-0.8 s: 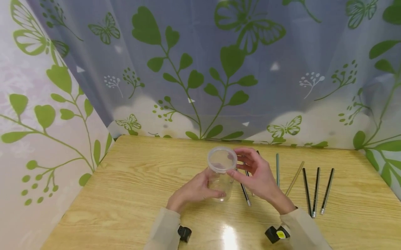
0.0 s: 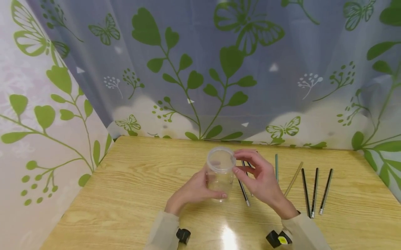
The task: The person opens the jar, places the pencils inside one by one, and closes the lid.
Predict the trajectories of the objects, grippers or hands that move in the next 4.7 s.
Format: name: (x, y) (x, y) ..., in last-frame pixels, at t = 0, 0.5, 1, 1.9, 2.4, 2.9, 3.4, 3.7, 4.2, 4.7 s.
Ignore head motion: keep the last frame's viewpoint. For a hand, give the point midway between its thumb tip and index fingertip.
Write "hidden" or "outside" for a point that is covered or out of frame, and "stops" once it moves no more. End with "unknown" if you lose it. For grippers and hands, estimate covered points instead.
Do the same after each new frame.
right hand: (232, 161) (230, 158) (230, 159) (223, 156) stops

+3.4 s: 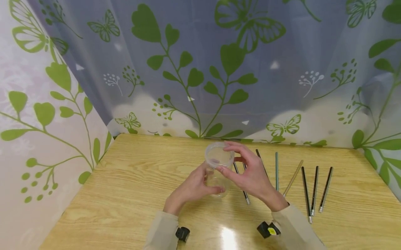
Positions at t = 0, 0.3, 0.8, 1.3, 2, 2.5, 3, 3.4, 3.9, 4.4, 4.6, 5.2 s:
clear plastic jar: (219, 172) (218, 172) (217, 170) (215, 169) (212, 166) stops
round translucent jar lid: (219, 155) (220, 154) (218, 153) (219, 151) (229, 155) (237, 164) (241, 173) (242, 185) (239, 203) (235, 216) stops
left hand: (222, 170) (221, 169) (218, 169) (217, 170) (213, 168) stops
right hand: (221, 158) (222, 158) (221, 157) (223, 157) (231, 162) (238, 171) (243, 181) (245, 192) (242, 209) (239, 219) (238, 221) (235, 219)

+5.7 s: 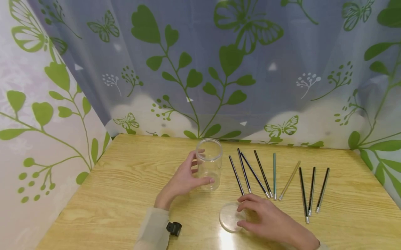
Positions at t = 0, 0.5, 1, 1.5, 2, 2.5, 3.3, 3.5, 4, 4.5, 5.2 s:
black pencil with silver end: (303, 194) (303, 194) (303, 194) (303, 194) (303, 194) (304, 195) (301, 193) (301, 190) (300, 180) (301, 171) (303, 159)
right hand: (235, 214) (252, 204) (270, 195) (289, 183) (296, 179) (293, 180) (296, 171) (296, 169) (299, 160) (305, 150) (308, 142)

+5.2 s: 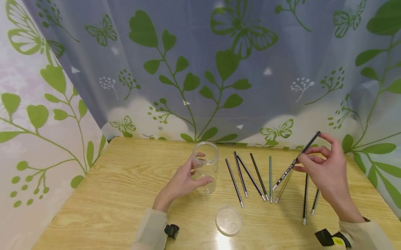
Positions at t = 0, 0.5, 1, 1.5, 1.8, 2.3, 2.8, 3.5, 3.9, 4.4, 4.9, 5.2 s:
black pencil with silver end: (296, 160) (294, 149) (291, 142) (285, 140) (278, 137) (266, 130) (249, 127) (227, 138) (215, 148) (210, 161) (207, 169) (207, 167)
right hand: (303, 144) (301, 134) (301, 128) (296, 125) (290, 123) (279, 116) (264, 112) (238, 124) (226, 129) (216, 140) (206, 150) (207, 146)

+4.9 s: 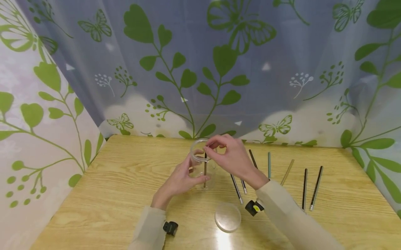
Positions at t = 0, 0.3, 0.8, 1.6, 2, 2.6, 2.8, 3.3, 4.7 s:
black pencil with silver end: (255, 165) (255, 165) (255, 165) (255, 165) (255, 165) (257, 173) (257, 173) (260, 172) (263, 157)
right hand: (205, 147) (205, 144) (220, 145) (244, 157) (250, 156) (250, 159) (250, 160) (252, 158) (261, 142)

